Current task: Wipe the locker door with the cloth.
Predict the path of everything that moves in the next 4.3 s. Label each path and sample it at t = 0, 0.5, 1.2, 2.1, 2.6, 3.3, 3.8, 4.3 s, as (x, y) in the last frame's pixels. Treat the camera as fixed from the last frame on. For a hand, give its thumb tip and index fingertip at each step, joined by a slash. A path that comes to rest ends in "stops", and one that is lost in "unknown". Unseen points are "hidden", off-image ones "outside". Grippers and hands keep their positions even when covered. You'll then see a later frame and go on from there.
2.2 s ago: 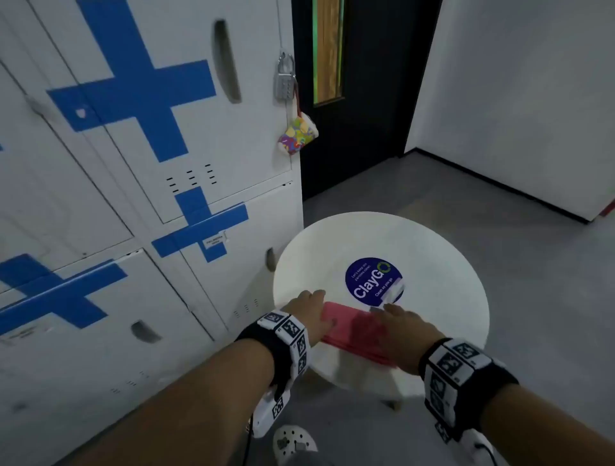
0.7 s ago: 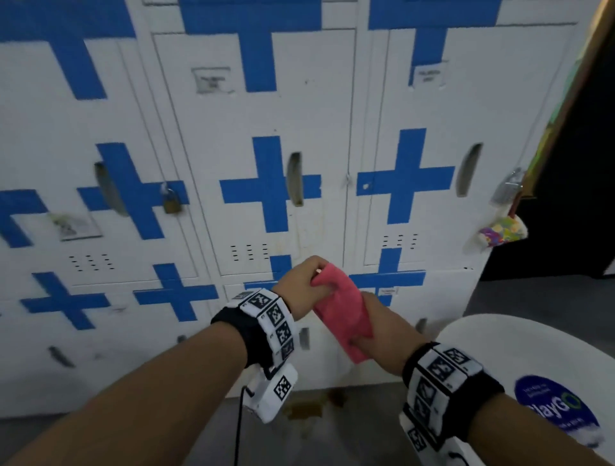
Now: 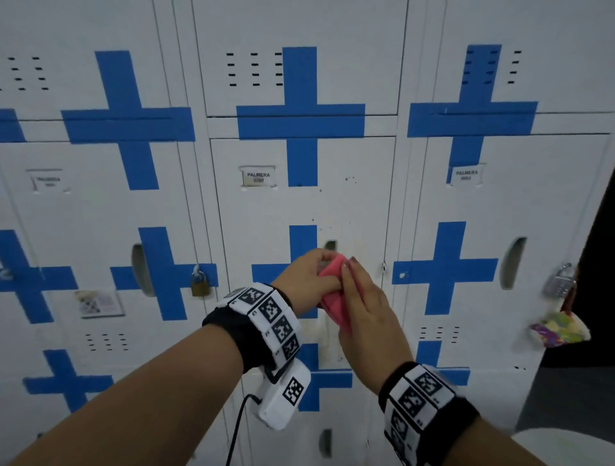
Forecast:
pink cloth: (333, 293) (343, 257) (370, 200) (366, 205) (353, 239) (343, 199) (349, 237) (340, 200)
left hand: (347, 275)/(345, 257) (341, 228)/(349, 218) (286, 248)/(281, 210) stops
right hand: (342, 326)/(346, 263) (337, 275)/(348, 225) (366, 215)/(385, 176) (382, 235)/(371, 191) (378, 271)/(352, 232) (367, 233)/(346, 186) (365, 270)/(347, 228) (353, 230)/(345, 184)

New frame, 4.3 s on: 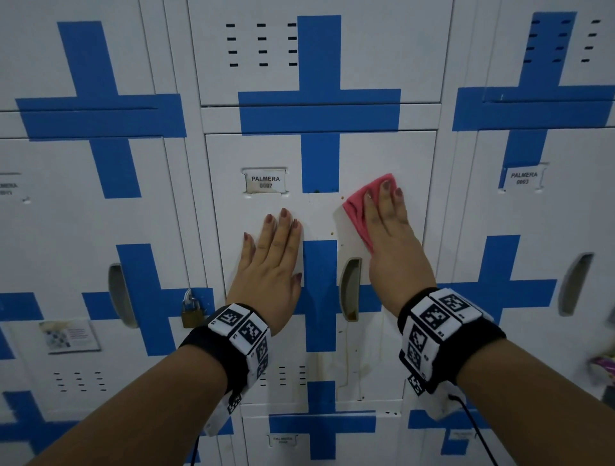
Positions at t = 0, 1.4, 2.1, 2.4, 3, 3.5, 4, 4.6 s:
pink cloth: (366, 209) (338, 213) (356, 214) (337, 204) (323, 243) (323, 208) (307, 252) (352, 217)
left hand: (298, 269)/(292, 220) (300, 270)/(293, 222) (298, 270)/(291, 220) (284, 274)/(280, 223) (290, 276)/(280, 224) (289, 280)/(272, 219) (285, 281)/(269, 220) (288, 278)/(267, 218)
right hand: (381, 246)/(373, 190) (369, 255)/(343, 202) (368, 253)/(366, 195) (358, 240)/(350, 182) (351, 278)/(313, 229) (349, 247)/(333, 189) (326, 275)/(294, 239) (367, 263)/(355, 202)

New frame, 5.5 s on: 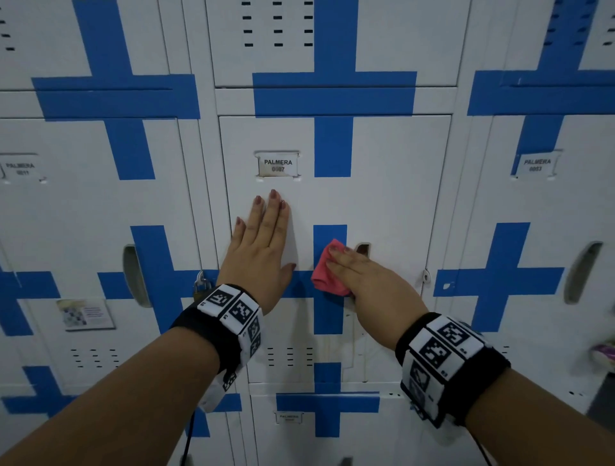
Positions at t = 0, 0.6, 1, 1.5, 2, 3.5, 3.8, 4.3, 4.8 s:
pink cloth: (330, 271) (360, 312) (323, 244) (325, 222) (326, 233) (318, 269) (307, 298) (315, 241) (300, 274)
left hand: (295, 261)/(280, 200) (353, 291)/(334, 247) (323, 243)/(332, 211) (310, 248)/(326, 193) (326, 269)/(331, 223) (306, 303)/(345, 261) (293, 336)/(332, 294) (299, 268)/(311, 233) (291, 312)/(318, 262)
right hand: (354, 297)/(326, 260) (355, 305)/(338, 275) (395, 267)/(384, 226) (400, 279)/(388, 222) (402, 280)/(389, 222) stops

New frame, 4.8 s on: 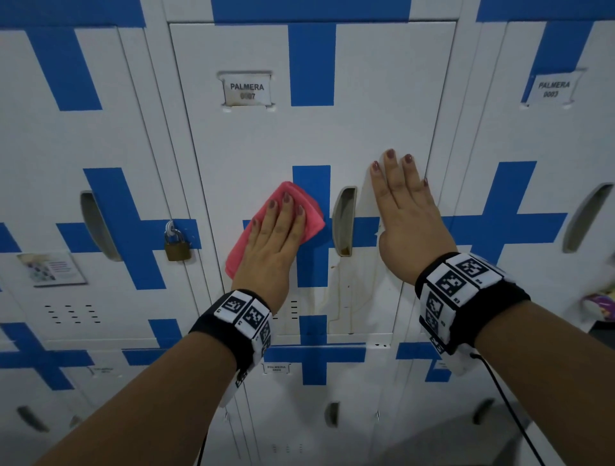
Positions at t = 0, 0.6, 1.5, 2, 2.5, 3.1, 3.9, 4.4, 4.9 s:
pink cloth: (281, 223) (285, 272) (302, 293) (298, 318) (287, 278) (285, 318) (272, 308) (280, 297) (303, 324)
left hand: (273, 264)/(300, 208) (270, 314)/(306, 259) (280, 341)/(318, 280) (292, 350)/(326, 307) (275, 315)/(302, 271) (275, 346)/(312, 313) (258, 340)/(254, 291) (279, 331)/(274, 291) (303, 336)/(296, 320)
right hand: (396, 228)/(379, 163) (393, 229)/(380, 164) (391, 254)/(374, 195) stops

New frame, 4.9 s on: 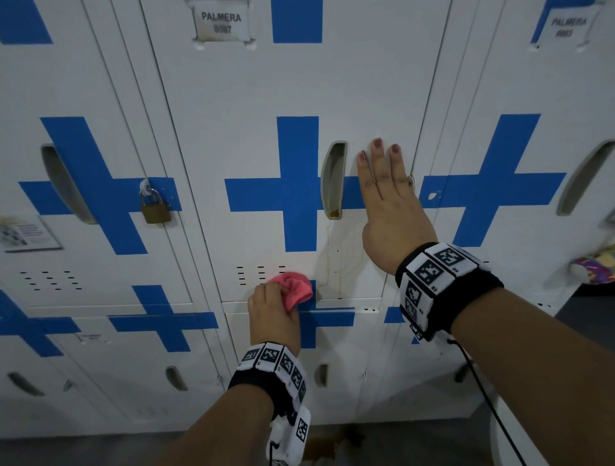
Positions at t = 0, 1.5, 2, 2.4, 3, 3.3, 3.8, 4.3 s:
pink cloth: (291, 289) (292, 274) (289, 279) (289, 287) (248, 293) (238, 293) (324, 256) (366, 263)
left hand: (292, 301)/(285, 285) (297, 304)/(323, 286) (273, 307)/(319, 274) (278, 302)/(324, 292) (241, 320)/(288, 298) (258, 316)/(285, 301) (316, 252)/(328, 237) (347, 251)/(376, 238)
right hand: (386, 215)/(366, 153) (386, 216)/(366, 152) (385, 216)/(366, 152) (385, 216)/(365, 154) (386, 215)/(366, 152) (385, 216)/(365, 152) (362, 225)/(363, 212) (357, 226)/(353, 205)

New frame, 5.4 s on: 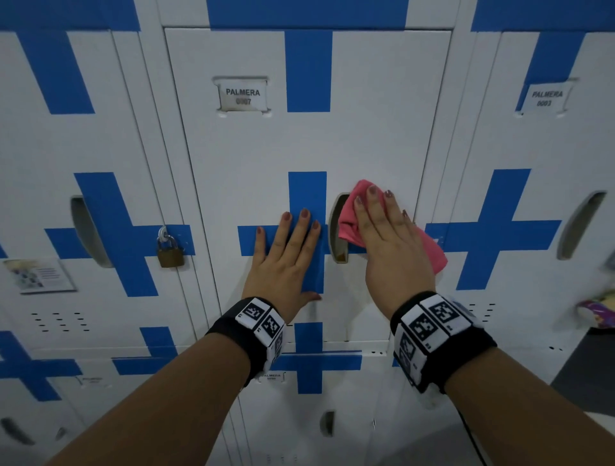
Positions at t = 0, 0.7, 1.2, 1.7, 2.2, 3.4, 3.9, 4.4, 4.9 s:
pink cloth: (375, 223) (356, 270) (375, 264) (339, 308) (347, 291) (373, 283) (357, 346) (370, 274) (360, 305)
left hand: (320, 299)/(310, 221) (320, 299)/(310, 221) (320, 297)/(310, 222) (320, 284)/(311, 224) (315, 291)/(312, 224) (319, 297)/(311, 223) stops
right hand: (379, 251)/(362, 196) (368, 285)/(355, 242) (377, 289)/(374, 236) (343, 345)/(325, 290) (350, 316)/(331, 272) (371, 309)/(361, 265) (340, 356)/(326, 331) (372, 271)/(377, 259) (358, 331)/(344, 294)

